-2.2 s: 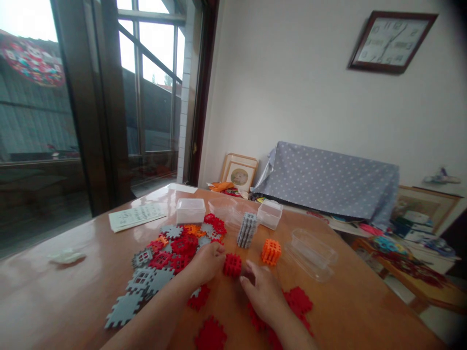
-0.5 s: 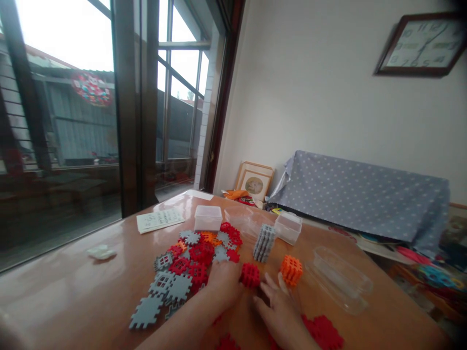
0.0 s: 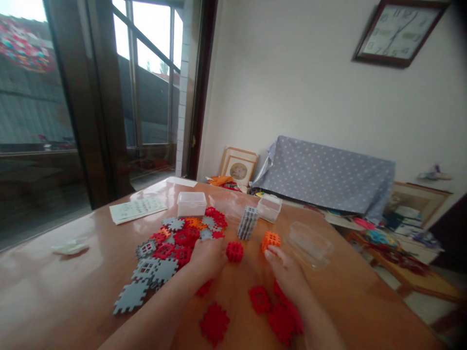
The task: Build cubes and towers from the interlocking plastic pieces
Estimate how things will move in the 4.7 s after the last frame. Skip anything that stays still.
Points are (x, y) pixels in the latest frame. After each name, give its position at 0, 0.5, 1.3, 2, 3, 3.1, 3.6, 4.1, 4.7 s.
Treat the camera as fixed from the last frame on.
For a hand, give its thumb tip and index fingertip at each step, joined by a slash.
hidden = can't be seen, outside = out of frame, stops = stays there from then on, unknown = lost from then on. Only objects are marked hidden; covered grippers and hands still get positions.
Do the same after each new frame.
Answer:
small red square tile: hidden hidden hidden (254, 276) (260, 279) (260, 278) (264, 264) (266, 262) (265, 260)
left hand: (223, 251)/(223, 254) (221, 245)/(219, 249) (219, 246)/(219, 249) (255, 283)/(251, 276) (249, 308)/(249, 291) (249, 299)/(249, 289) (248, 290)/(249, 285) (240, 271)/(241, 277) (235, 277)/(237, 280)
right hand: (269, 252)/(267, 247) (262, 295)/(275, 277) (238, 281)/(248, 266) (263, 266)/(265, 260) (266, 274)/(268, 272) (266, 285)/(267, 272) (269, 273)/(265, 262) (267, 270)/(265, 260) (251, 313)/(256, 295)

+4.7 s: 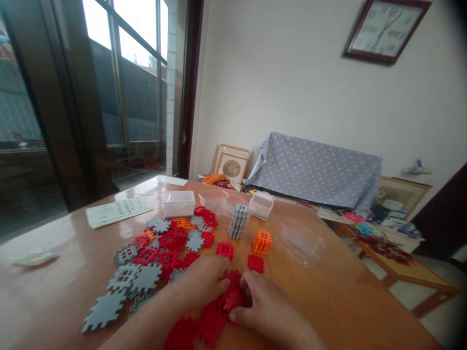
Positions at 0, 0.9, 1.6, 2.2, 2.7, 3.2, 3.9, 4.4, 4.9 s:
small red square tile: (233, 300) (242, 280) (256, 263) (256, 261) (255, 261) (255, 261) (255, 261) hidden hidden
small red square tile: hidden hidden (237, 286) (237, 286) (237, 286) (237, 286) (237, 286) (242, 265) (243, 260)
left hand: (222, 282)/(224, 284) (224, 283)/(227, 285) (224, 282)/(227, 287) (225, 281)/(227, 286) (226, 281)/(227, 285) (227, 281)/(228, 286) (235, 304)/(231, 280) (239, 279)/(238, 266) (238, 268)/(236, 254)
right hand: (238, 320)/(244, 299) (253, 277)/(255, 277) (267, 254)/(265, 250) (259, 273)/(261, 261) (257, 271)/(260, 258) (256, 270)/(260, 259) (260, 263)/(259, 263) (255, 279)/(249, 256) (249, 277)/(249, 249)

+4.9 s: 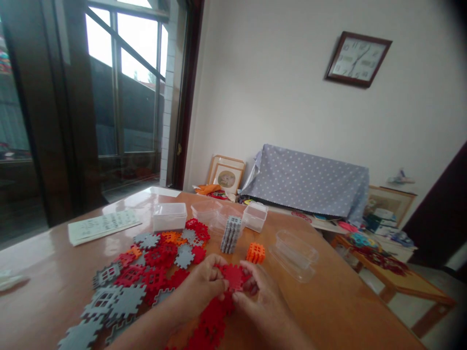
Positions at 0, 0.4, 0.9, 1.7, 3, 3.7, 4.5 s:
small red square tile: (234, 277) (252, 266) (249, 275) (248, 275) hidden hidden hidden
small red square tile: hidden (211, 312) (211, 312) (216, 309) (235, 273) (234, 273) (250, 274)
left hand: (228, 287)/(227, 270) (229, 273)/(226, 262) (224, 273)/(222, 269) (218, 328)/(215, 299) (232, 275)/(233, 263) (229, 275)/(231, 265) (223, 285)/(225, 284)
right hand: (241, 297)/(241, 265) (252, 281)/(255, 261) (252, 287)/(254, 271) (251, 284)/(256, 268) (247, 273)/(239, 274) (236, 293)/(242, 259) (253, 283)/(255, 269)

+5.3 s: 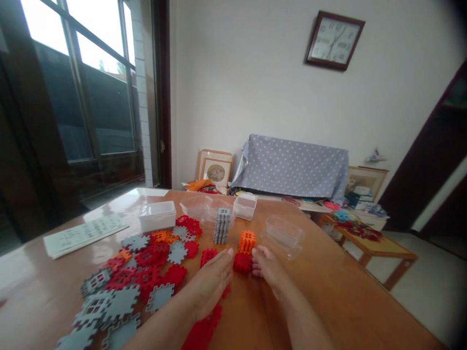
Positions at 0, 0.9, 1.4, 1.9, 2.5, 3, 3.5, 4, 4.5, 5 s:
small red square tile: (225, 290) (225, 290) (225, 290) (225, 290) (225, 290) (221, 289) (225, 277) (241, 261) (239, 264) (237, 262)
left hand: (232, 254)/(233, 249) (229, 253)/(230, 259) (227, 251)/(231, 260) (226, 252)/(232, 259) (224, 254)/(229, 251) (213, 283)/(217, 285) (214, 277)/(219, 277) (211, 268)/(214, 270) (209, 270)/(213, 272) (208, 266)/(210, 268)

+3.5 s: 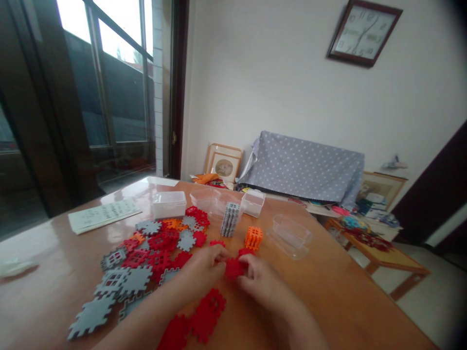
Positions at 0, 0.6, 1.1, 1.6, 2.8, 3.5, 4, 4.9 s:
small red square tile: (233, 267) (247, 254) stops
red window tile: (214, 302) (214, 302) (214, 302) (216, 302) (222, 290) (230, 265) (226, 264) (218, 246)
small red square tile: (204, 323) (204, 323) (204, 323) (203, 318) (209, 292) stops
left hand: (222, 266)/(227, 266) (220, 257)/(222, 260) (218, 259)/(221, 262) (217, 255)/(218, 258) (206, 269)/(206, 275) (210, 269)/(219, 260) (214, 276)/(227, 259) (214, 253)/(216, 243)

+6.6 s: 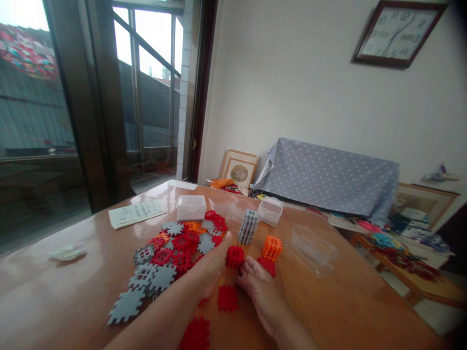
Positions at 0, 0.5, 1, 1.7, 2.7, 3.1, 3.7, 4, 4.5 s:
large red square tile: (196, 334) (196, 334) (196, 334) (196, 334) (196, 334) (196, 334) (206, 318) (224, 314) (225, 314)
small red square tile: (228, 297) (228, 297) (228, 297) (235, 301) (266, 263) (266, 266) stops
small grey square tile: (198, 286) (198, 286) (198, 286) (198, 286) (198, 286) (198, 286) (202, 280) (219, 277) (225, 277)
left hand: (234, 234)/(235, 240) (233, 233)/(237, 244) (230, 232)/(237, 241) (233, 235)/(233, 243) (235, 239)/(232, 246) (228, 232)/(227, 239) (214, 223)/(214, 228) (215, 227)/(215, 232) (221, 272)/(223, 276)
right hand: (243, 276)/(246, 255) (243, 279)/(241, 256) (244, 283)/(241, 273) (242, 315)/(243, 293) (272, 271)/(271, 258) (265, 270)/(264, 260) (198, 341)/(198, 301) (227, 311)/(218, 294) (234, 291)/(226, 281)

